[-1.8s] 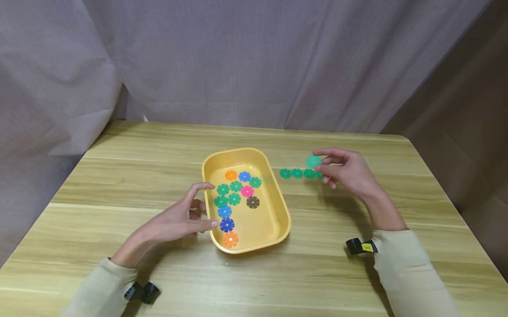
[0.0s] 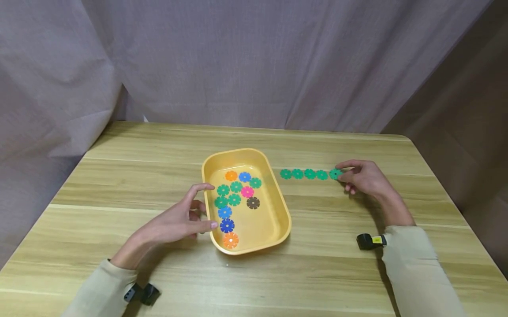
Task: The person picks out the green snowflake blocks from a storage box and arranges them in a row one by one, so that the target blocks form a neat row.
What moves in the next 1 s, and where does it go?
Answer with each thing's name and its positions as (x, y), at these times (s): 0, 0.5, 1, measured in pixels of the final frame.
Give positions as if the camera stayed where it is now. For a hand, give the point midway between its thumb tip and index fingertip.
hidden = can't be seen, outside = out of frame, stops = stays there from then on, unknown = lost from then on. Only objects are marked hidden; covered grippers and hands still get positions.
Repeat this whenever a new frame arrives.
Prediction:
right hand: (344, 173) (346, 170) (337, 155)

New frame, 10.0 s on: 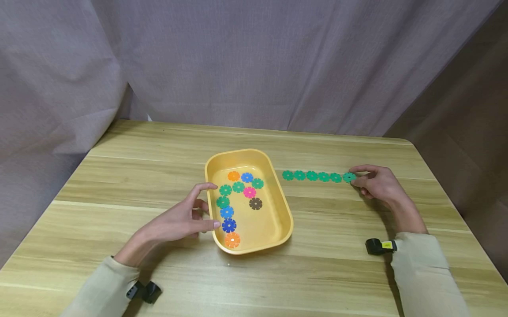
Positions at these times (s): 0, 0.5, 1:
right hand: (358, 175) (359, 170) (331, 158)

